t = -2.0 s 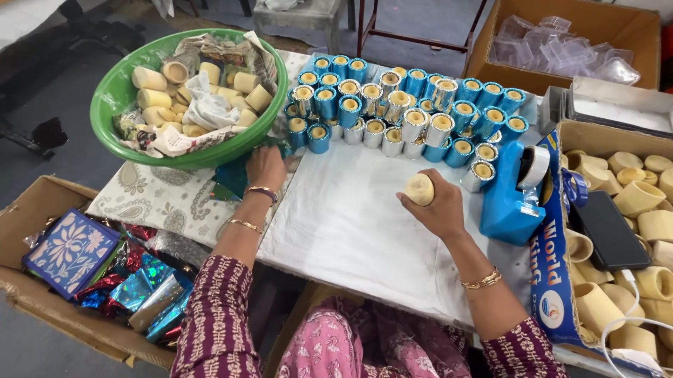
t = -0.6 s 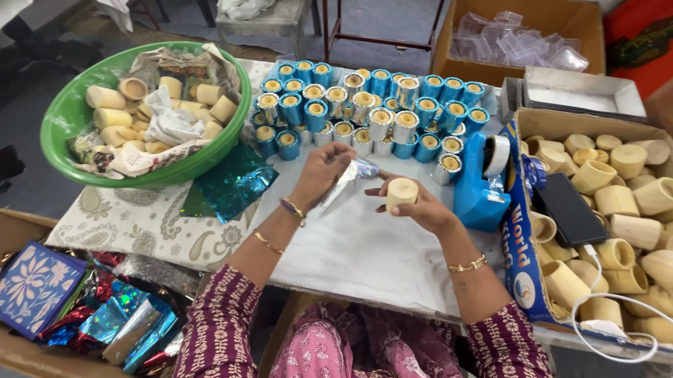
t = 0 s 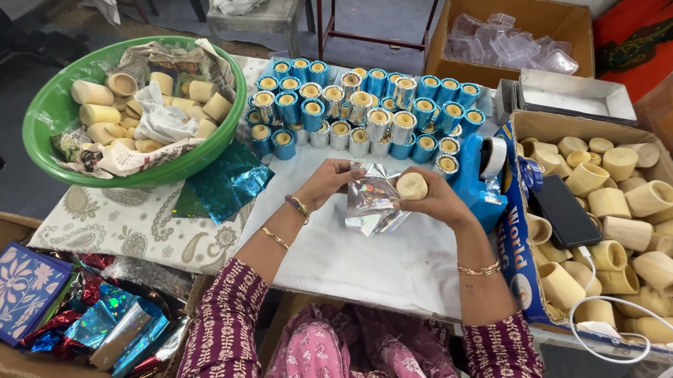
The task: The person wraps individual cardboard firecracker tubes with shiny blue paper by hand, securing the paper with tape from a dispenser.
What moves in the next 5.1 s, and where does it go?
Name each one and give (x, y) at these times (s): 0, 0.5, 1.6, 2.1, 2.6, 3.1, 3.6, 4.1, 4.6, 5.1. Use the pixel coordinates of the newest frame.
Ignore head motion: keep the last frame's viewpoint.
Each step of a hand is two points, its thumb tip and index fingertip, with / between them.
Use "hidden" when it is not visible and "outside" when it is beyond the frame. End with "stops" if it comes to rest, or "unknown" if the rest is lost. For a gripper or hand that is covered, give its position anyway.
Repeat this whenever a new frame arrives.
cream cylindrical firecracker tube: (411, 187) (404, 191) (382, 218) (385, 202) (384, 205) (389, 201) (408, 194) (394, 184) (382, 193) (387, 189)
shiny blue and silver wrapping sheet: (375, 202) (362, 200) (351, 196) (353, 188) (353, 193) (359, 192) (361, 192) (372, 199) (372, 198) (384, 190)
bunch of blue and silver foil sheets: (372, 200) (360, 202) (340, 192) (301, 197) (224, 192) (235, 174) (247, 152) stops
left hand: (365, 175)/(367, 175) (365, 176)/(353, 177) (345, 180)/(336, 171) (291, 164)/(290, 166) (225, 203)/(203, 192) (241, 179)/(219, 175) (374, 250)/(372, 222) (375, 214)/(383, 165) (379, 200)/(379, 184) (378, 206)/(385, 184)
right hand: (396, 207)/(397, 189) (392, 209)/(390, 187) (380, 237)/(366, 207) (375, 224)/(361, 194) (377, 225)/(364, 195) (381, 223)/(369, 190) (396, 214)/(391, 187) (390, 200)/(395, 170) (399, 228)/(396, 203) (396, 200)/(399, 184)

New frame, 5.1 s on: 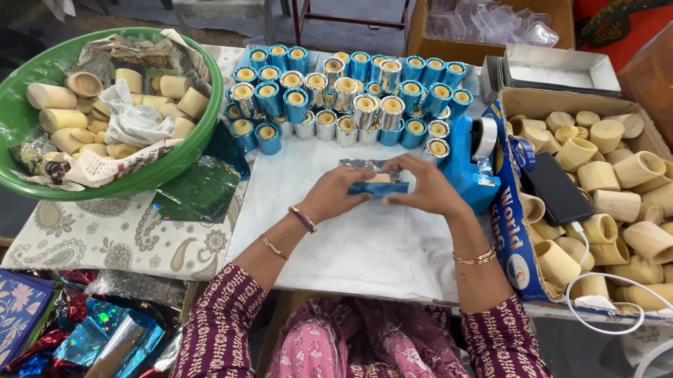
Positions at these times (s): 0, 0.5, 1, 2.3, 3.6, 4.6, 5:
cream cylindrical firecracker tube: (377, 181) (374, 183) (375, 188) stops
shiny blue and silver wrapping sheet: (374, 182) (372, 181) (374, 189) (381, 191) (373, 196) stops
left hand: (369, 199)/(375, 175) (368, 187)/(368, 175) (372, 187)/(368, 179) (377, 196)/(371, 188) (377, 200)/(371, 189) (373, 204)/(375, 183) (368, 174)/(368, 164)
right hand: (387, 191)/(389, 175) (377, 194)/(379, 177) (383, 183)/(389, 184) (490, 180)/(509, 164) (384, 189)/(382, 183) (404, 168)/(404, 166) (384, 200)/(387, 191)

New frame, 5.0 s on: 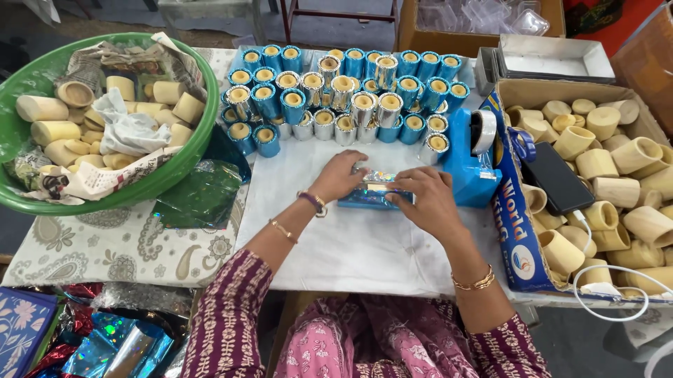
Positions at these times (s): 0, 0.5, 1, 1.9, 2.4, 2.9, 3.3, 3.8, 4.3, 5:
shiny blue and silver wrapping sheet: (375, 193) (377, 196) (385, 200) (386, 200) (380, 199) (388, 197) (390, 192) (384, 192) (388, 189) (391, 192)
left hand: (369, 173)/(368, 163) (372, 182)/(382, 166) (376, 206)/(385, 189) (382, 203)/(385, 186) (377, 193)/(378, 185) (377, 188)/(378, 187) (375, 199)/(378, 191) (381, 201)/(384, 177) (378, 200)/(383, 186) (380, 202)/(381, 190)
right hand: (387, 199)/(390, 189) (387, 201)/(392, 191) (389, 202)/(388, 195) (387, 208)/(389, 176) (388, 212)/(384, 188) (385, 208)/(386, 186) (381, 204)/(385, 185) (382, 203)/(389, 177) (475, 165)/(481, 161) (502, 166)/(513, 156)

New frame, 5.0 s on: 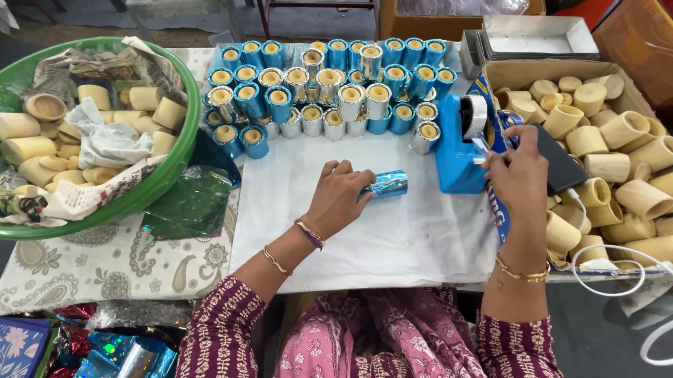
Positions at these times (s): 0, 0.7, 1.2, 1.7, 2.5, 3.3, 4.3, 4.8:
left hand: (373, 196)/(372, 184) (371, 195)/(370, 183) (368, 195)/(366, 184) (367, 194)/(366, 184) (368, 195)/(364, 185) (368, 194)/(365, 184) (359, 196)/(368, 172) (359, 196)/(368, 173)
right hand: (492, 151)/(501, 140) (392, 183)/(406, 166) (385, 180)/(396, 159) (380, 174)/(390, 155) (383, 183)/(399, 179) (381, 179)/(392, 163) (495, 143)/(500, 147) (489, 148)/(496, 145)

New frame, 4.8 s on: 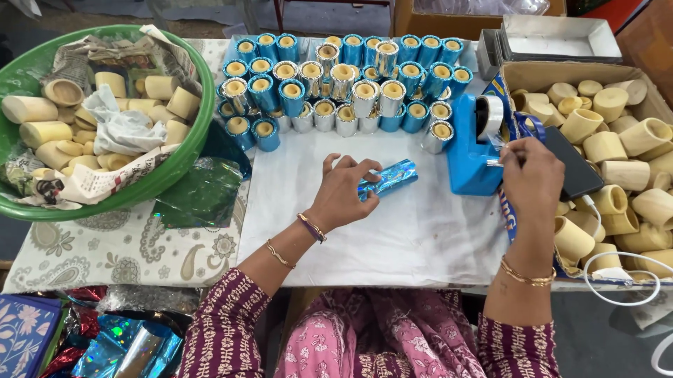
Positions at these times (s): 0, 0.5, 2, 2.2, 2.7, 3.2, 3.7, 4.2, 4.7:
cream cylindrical firecracker tube: (385, 181) (386, 181) (384, 179) (383, 180) (375, 185) (385, 162) (370, 169) (383, 164) (378, 173)
shiny blue and silver wrapping sheet: (387, 180) (388, 180) (385, 178) (383, 178) (373, 185) (385, 162) (369, 166) (381, 158) (376, 171)
left hand: (370, 195)/(380, 171) (367, 196)/(380, 167) (365, 194)/(376, 162) (366, 191)/(374, 160) (347, 164)/(349, 137) (380, 188)/(373, 141) (363, 164)/(360, 133) (353, 156)/(351, 134) (367, 166)/(367, 157)
right hand: (505, 151)/(511, 148) (453, 180)/(468, 167) (383, 194)/(411, 173) (382, 182)/(413, 172) (381, 199)/(375, 170) (385, 181)/(404, 147) (359, 185)/(378, 165) (372, 173)/(382, 157) (367, 186)/(376, 167)

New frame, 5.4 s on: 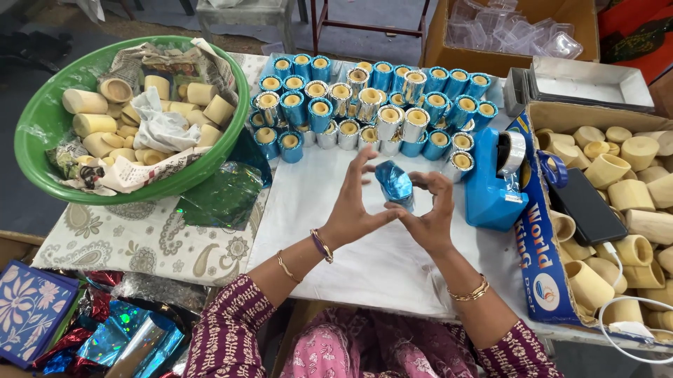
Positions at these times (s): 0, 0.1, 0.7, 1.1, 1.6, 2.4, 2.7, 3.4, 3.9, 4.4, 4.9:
cream cylindrical firecracker tube: (397, 189) (398, 186) (384, 200) (386, 201) (384, 206) (382, 211) (384, 210) (389, 209) stops
shiny blue and silver wrapping sheet: (395, 185) (397, 182) (386, 193) (386, 198) (385, 202) (382, 209) (384, 209) (390, 208) stops
left hand: (399, 209)/(385, 161) (397, 206)/(379, 157) (382, 200)/(386, 170) (389, 203)/(387, 179) (384, 198)/(387, 182) (382, 201)/(390, 194) (385, 211)/(391, 206) (387, 222)/(391, 218) stops
right hand: (388, 206)/(422, 176) (386, 203)/(425, 179) (398, 192)/(399, 173) (396, 190)/(397, 188) (390, 201)/(400, 184) (396, 206)/(390, 201) (396, 206)/(393, 196) (489, 187)/(491, 185) (511, 188)/(516, 190) (524, 192)/(543, 178) (512, 211)/(537, 200)

